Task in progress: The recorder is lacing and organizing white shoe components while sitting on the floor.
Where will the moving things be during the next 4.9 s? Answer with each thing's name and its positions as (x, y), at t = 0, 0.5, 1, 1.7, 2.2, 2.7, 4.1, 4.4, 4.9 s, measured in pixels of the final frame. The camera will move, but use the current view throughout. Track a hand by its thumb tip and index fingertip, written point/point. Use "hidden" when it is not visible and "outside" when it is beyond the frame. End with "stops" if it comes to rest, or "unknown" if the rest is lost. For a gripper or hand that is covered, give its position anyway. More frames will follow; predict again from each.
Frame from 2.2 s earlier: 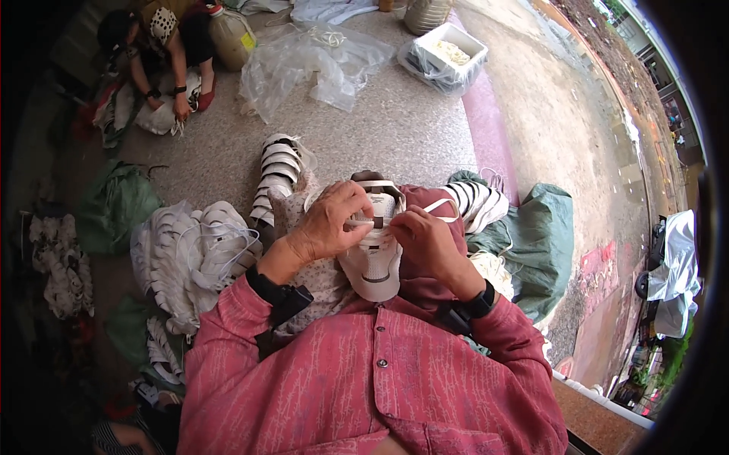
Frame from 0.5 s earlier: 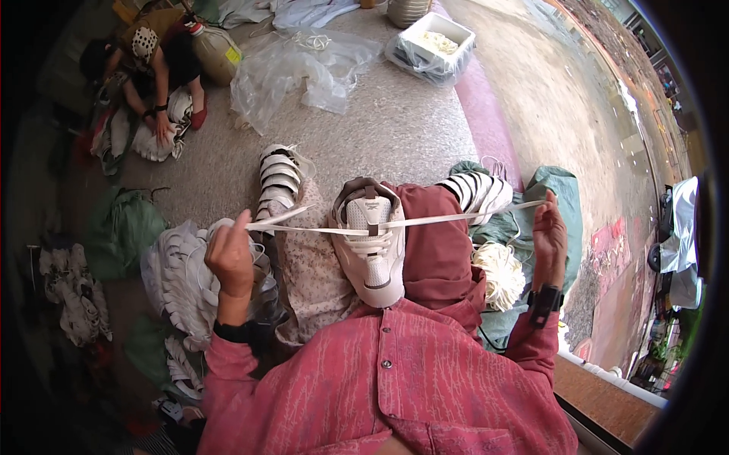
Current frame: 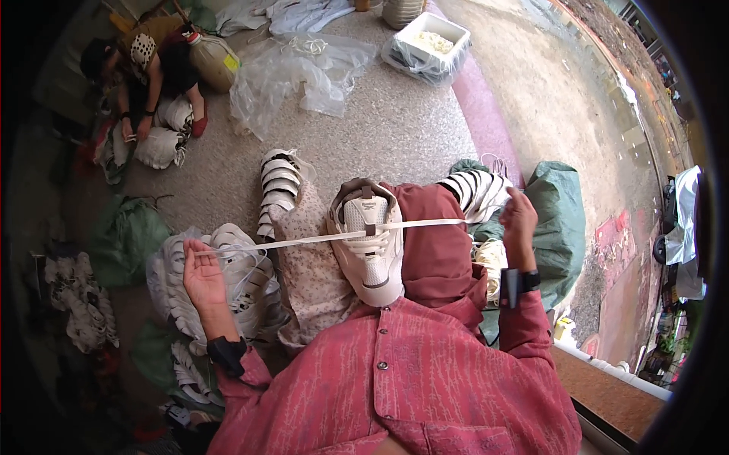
flat white shoelace: (370, 234) (382, 231) (379, 234) (357, 229) (354, 236) (354, 235) (363, 229) (362, 232) (359, 236)
left hand: (187, 248)/(187, 235) (386, 212)/(387, 201) (382, 225)/(384, 220) (200, 164)/(200, 160) (168, 266)/(161, 236) (178, 277)/(182, 251) (346, 229)/(344, 228) (340, 230)/(346, 206) (343, 237)/(343, 221)
right hand: (511, 191)/(507, 190) (404, 230)/(403, 229) (396, 231)/(398, 233) (398, 217)/(388, 202) (425, 214)/(414, 204) (405, 218)/(399, 213) (356, 207)/(357, 196) (394, 165)/(390, 174) (368, 204)/(367, 199)

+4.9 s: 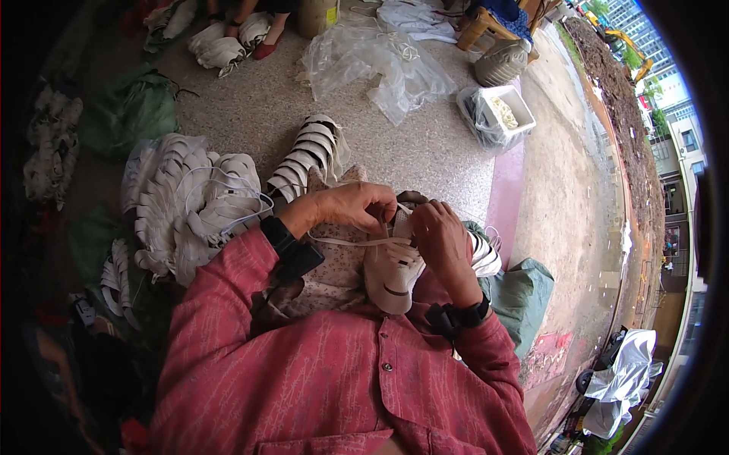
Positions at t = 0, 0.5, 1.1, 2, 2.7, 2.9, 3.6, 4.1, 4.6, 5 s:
white shoe upper with brown lining: (394, 257) (392, 263) (397, 262) (409, 255) (408, 254) (407, 254) (399, 256) (400, 259) (403, 257) (405, 255)
flat white shoelace: (392, 241) (380, 243) (399, 250) (417, 244) (408, 241) (413, 240) (398, 239) (402, 245) (403, 244) (411, 244)
left hand: (376, 235)/(384, 220) (368, 238)/(371, 224) (393, 245)/(410, 224) (392, 255)/(400, 240) (391, 259)/(392, 243) (395, 243)/(390, 243) (379, 231)/(403, 227) (384, 248)/(382, 238) (384, 233)/(373, 237) (380, 233)/(384, 239)
right hand: (416, 219)/(417, 214) (389, 234)/(386, 225) (411, 243)/(413, 237) (491, 215)/(483, 203) (524, 227)/(521, 220) (516, 221)/(521, 211) (404, 256)/(404, 248) (410, 234)/(409, 225) (416, 244)/(425, 239) (454, 245)/(463, 244)

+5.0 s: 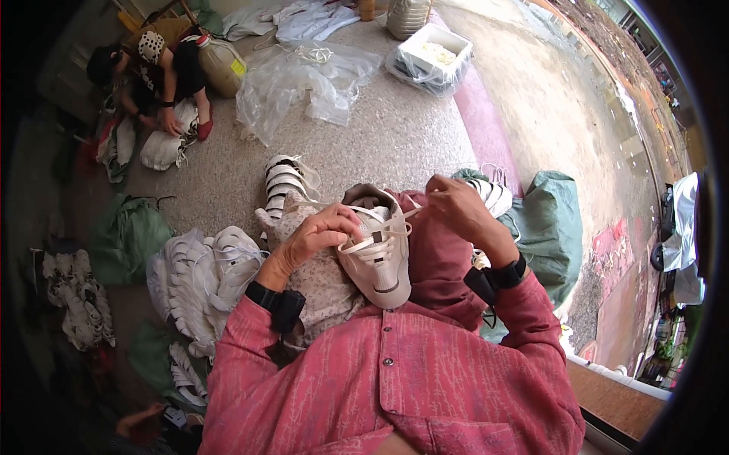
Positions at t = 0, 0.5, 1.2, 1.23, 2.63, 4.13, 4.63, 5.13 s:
left hand: (341, 241)/(353, 244) (374, 214)/(375, 207) (376, 216)/(371, 208) (377, 216)/(373, 209) (322, 238)/(328, 228) (258, 224)/(262, 211) (334, 240)/(337, 243) (340, 232)/(341, 238)
right hand: (425, 212)/(433, 206) (442, 186)/(434, 171) (464, 155)/(456, 143) (464, 156)/(456, 143) (436, 162)/(435, 185) (454, 195)/(450, 195) (411, 220)/(407, 226) (412, 211)/(412, 218)

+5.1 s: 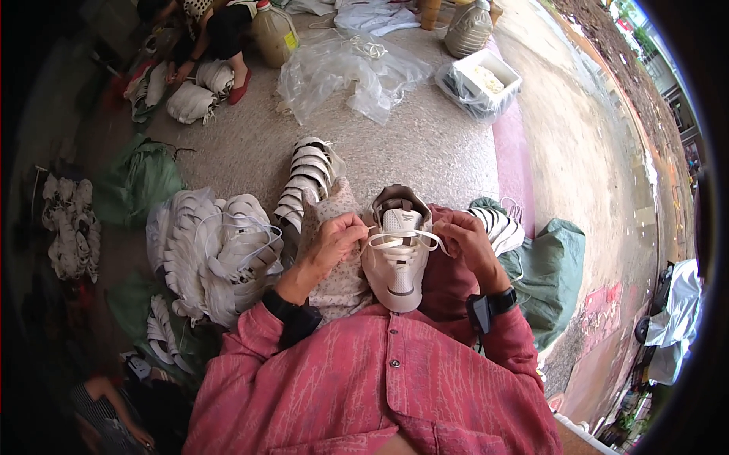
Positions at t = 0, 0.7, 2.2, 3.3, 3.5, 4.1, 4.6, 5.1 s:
left hand: (365, 228)/(364, 234) (368, 225)/(363, 232) (388, 236)/(382, 228) (412, 222)/(410, 217) (381, 186)/(376, 184) (382, 242)/(377, 226) (369, 265)/(366, 245) (385, 240)/(386, 228)
right hand: (438, 226)/(436, 232) (428, 227)/(428, 229) (426, 198)/(428, 203) (441, 198)/(426, 213) (433, 199)/(414, 211) (424, 230)/(420, 227) (438, 244)/(430, 234) (444, 233)/(430, 227)

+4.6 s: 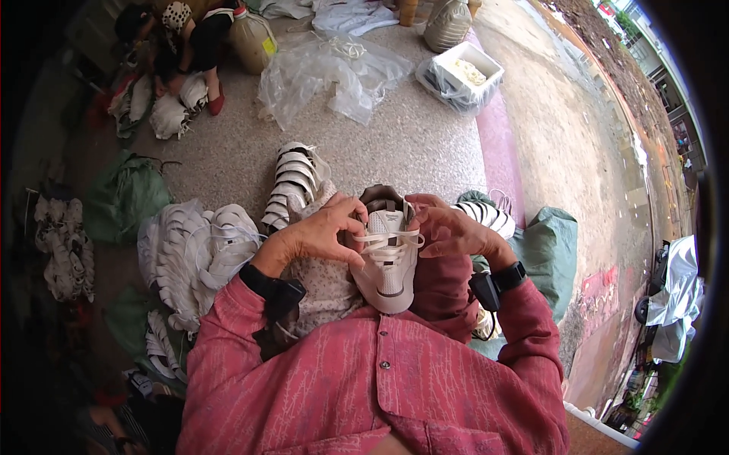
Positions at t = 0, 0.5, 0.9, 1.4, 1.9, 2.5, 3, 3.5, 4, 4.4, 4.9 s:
white shoe upper with brown lining: (385, 250) (386, 251) (384, 251) (384, 252) (386, 252) (387, 253) (385, 252) (381, 249) (383, 250) (383, 250) (450, 276)
flat white shoelace: (386, 240) (387, 239) (382, 235) (386, 235) (388, 236) (384, 237) (384, 247) (380, 246) (383, 243) (383, 243) (466, 282)
left hand: (356, 269)/(353, 249) (370, 243)/(370, 231) (385, 212)/(390, 216) (388, 208)/(386, 225) (387, 207)/(382, 223) (359, 253)/(357, 240) (368, 275)/(357, 260) (362, 270)/(362, 258) (360, 231)/(361, 223) (374, 206)/(362, 197) (391, 210)/(387, 210)
right hand: (424, 243)/(416, 233) (431, 231)/(415, 226) (410, 224)/(411, 215) (423, 233)/(418, 223) (425, 235)/(419, 225) (412, 252)/(419, 239) (397, 255)/(414, 242) (401, 254)/(409, 238) (432, 221)/(427, 206) (402, 215)/(390, 198) (464, 255)/(454, 224)

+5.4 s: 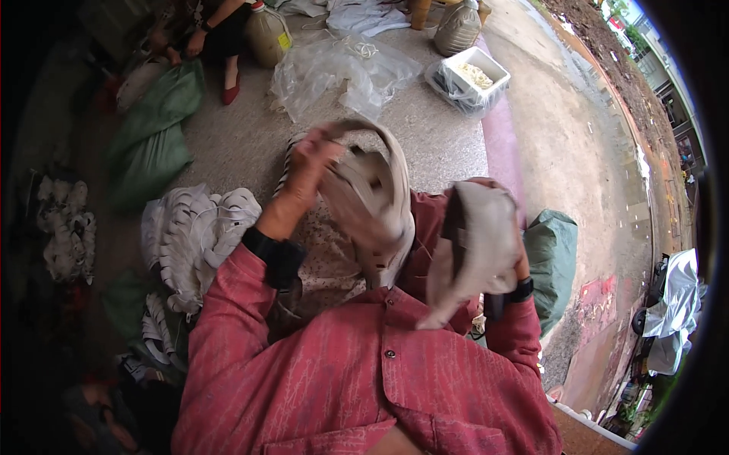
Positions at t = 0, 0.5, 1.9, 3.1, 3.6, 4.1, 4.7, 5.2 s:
white shoe upper with brown lining: (473, 248) (401, 259) hidden hidden hidden hidden hidden hidden
flat white shoelace: (442, 254) (418, 244) hidden hidden hidden hidden hidden hidden
nested stack of white shoe uppers: (370, 199) (361, 192) (375, 236) (381, 234) (388, 233) stops
flat white shoelace: hidden hidden hidden (562, 237) (466, 212) (340, 248) (379, 270) (388, 260)
bundle of cream shoelaces: (518, 287) (518, 287) (518, 287) (525, 272) (498, 273) stops
left hand: (338, 146)/(343, 127) (317, 130)/(341, 126) (367, 178)/(377, 183) (381, 181)/(385, 175) (377, 241)/(367, 252) (136, 224)/(141, 219) (133, 228)/(142, 221) (368, 225)/(373, 219)
right hand: (479, 210)/(473, 184) (420, 198)/(417, 193) (498, 228)/(494, 225) (575, 237)/(570, 238) (525, 215)/(524, 208) (475, 252)/(482, 267) (590, 271)/(586, 264) (436, 233)/(433, 224)

